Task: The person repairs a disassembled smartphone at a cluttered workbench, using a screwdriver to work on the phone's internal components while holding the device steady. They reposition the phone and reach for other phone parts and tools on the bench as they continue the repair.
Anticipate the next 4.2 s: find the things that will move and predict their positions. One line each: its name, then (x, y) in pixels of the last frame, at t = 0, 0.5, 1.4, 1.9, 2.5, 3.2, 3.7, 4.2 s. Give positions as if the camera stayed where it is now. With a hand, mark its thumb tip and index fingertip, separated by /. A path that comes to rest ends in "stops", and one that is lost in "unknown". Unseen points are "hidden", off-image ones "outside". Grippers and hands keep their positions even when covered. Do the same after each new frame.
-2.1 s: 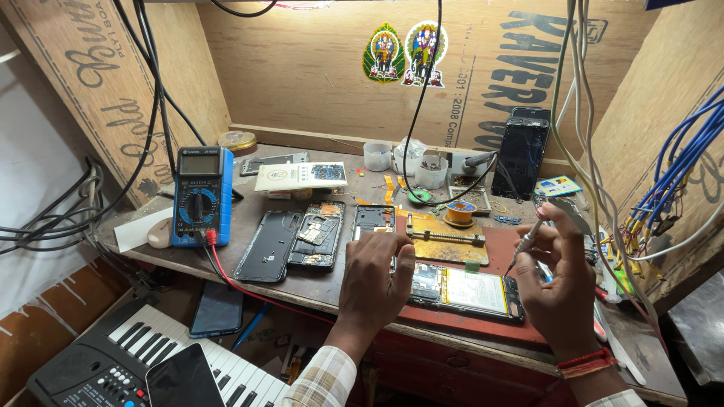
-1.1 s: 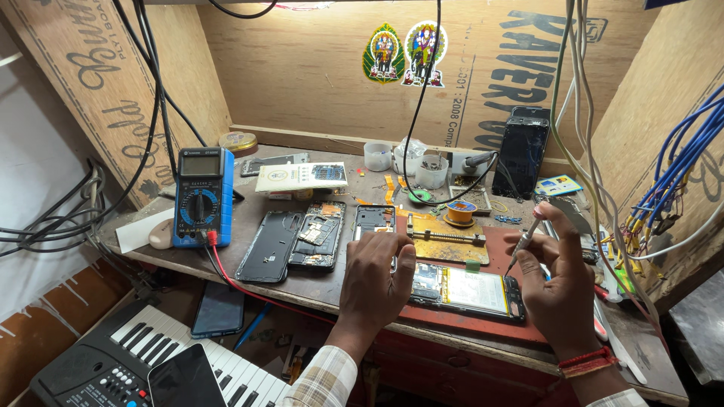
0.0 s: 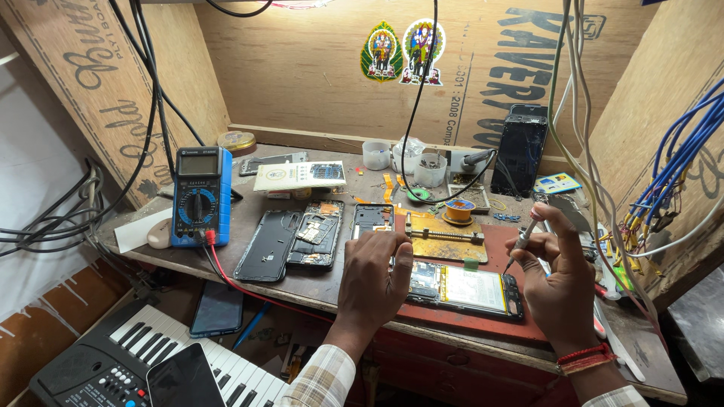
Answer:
small silver precision screwdriver: (521, 241) (552, 236) (540, 241) (537, 238) stops
left hand: (409, 244)/(407, 249) (408, 244)/(407, 249) (404, 241)/(401, 240) (248, 248)/(247, 248) (260, 251)/(258, 251) (260, 240)/(255, 246) (290, 233)/(284, 238) (394, 260)/(401, 254)
right hand: (517, 251)/(537, 208) (547, 242)/(587, 202) (537, 246)/(562, 203) (532, 244)/(558, 202) stops

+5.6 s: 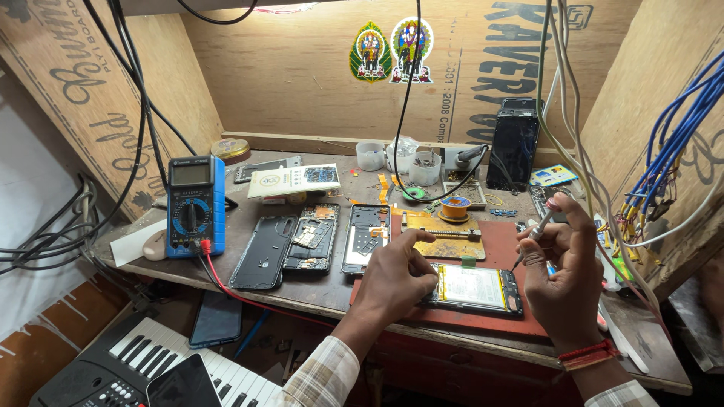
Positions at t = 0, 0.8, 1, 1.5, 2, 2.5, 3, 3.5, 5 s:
left hand: (430, 278)/(433, 240) (421, 280)/(429, 271) (426, 289)/(432, 280) (425, 289)/(429, 283) (423, 286)/(427, 279) (426, 288)/(429, 286) (427, 288)/(430, 289) (426, 287)/(433, 286) (416, 280)/(422, 275)

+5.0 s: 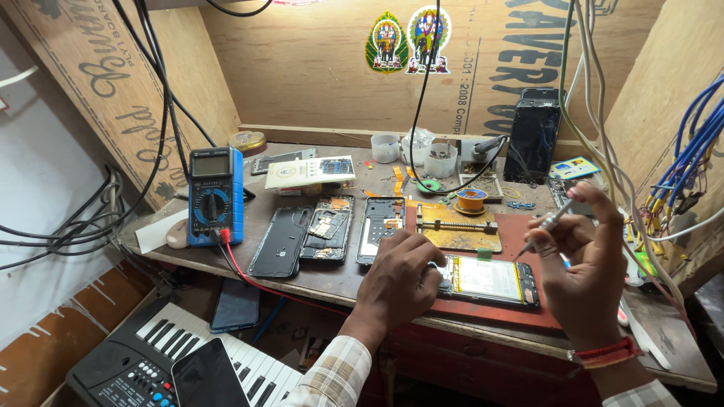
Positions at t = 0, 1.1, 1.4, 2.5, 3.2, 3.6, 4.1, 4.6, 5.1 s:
small silver precision screwdriver: (545, 227) (482, 234) (481, 233) (481, 234) (465, 233) (467, 234) (466, 236) (466, 233) (459, 232)
right hand: (534, 230)/(574, 188) (472, 240)/(506, 199) (471, 239)/(505, 198) (471, 240)/(503, 199) (458, 249)/(480, 197) (460, 248)/(483, 200) (457, 250)/(481, 201) (458, 248)/(481, 196) (453, 247)/(464, 197)

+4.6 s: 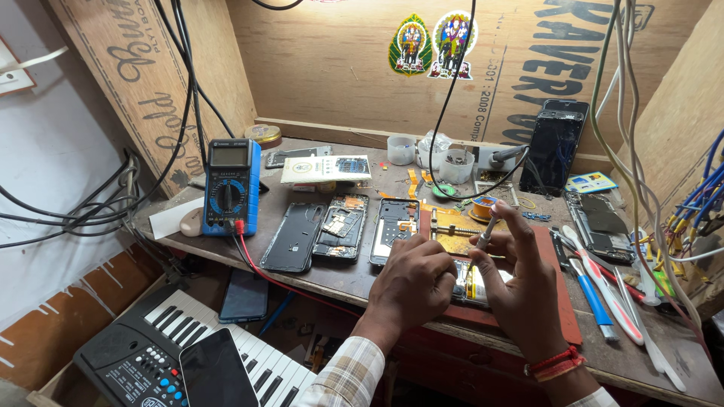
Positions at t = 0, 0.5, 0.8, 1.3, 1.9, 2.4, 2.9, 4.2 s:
right hand: (474, 255)/(501, 204) (470, 254)/(485, 203) (470, 255)/(487, 205) (472, 254)/(483, 207) (499, 263)/(486, 206) (472, 253)/(488, 203) (469, 250)/(482, 205) (464, 252)/(482, 208)

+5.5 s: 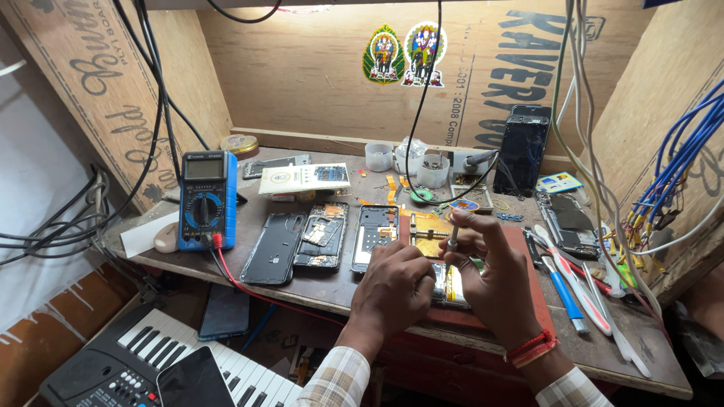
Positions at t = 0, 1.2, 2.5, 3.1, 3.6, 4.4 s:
small silver precision screwdriver: (451, 245) (569, 242) (573, 237) (564, 245) stops
left hand: (429, 277)/(425, 280) (427, 275)/(426, 280) (401, 254)/(400, 247) (271, 246)/(269, 245) (277, 251)/(273, 255) (280, 251)/(274, 253)
right hand: (448, 254)/(457, 218) (562, 243)/(594, 207) (564, 239)/(576, 222) (553, 251)/(572, 224) stops

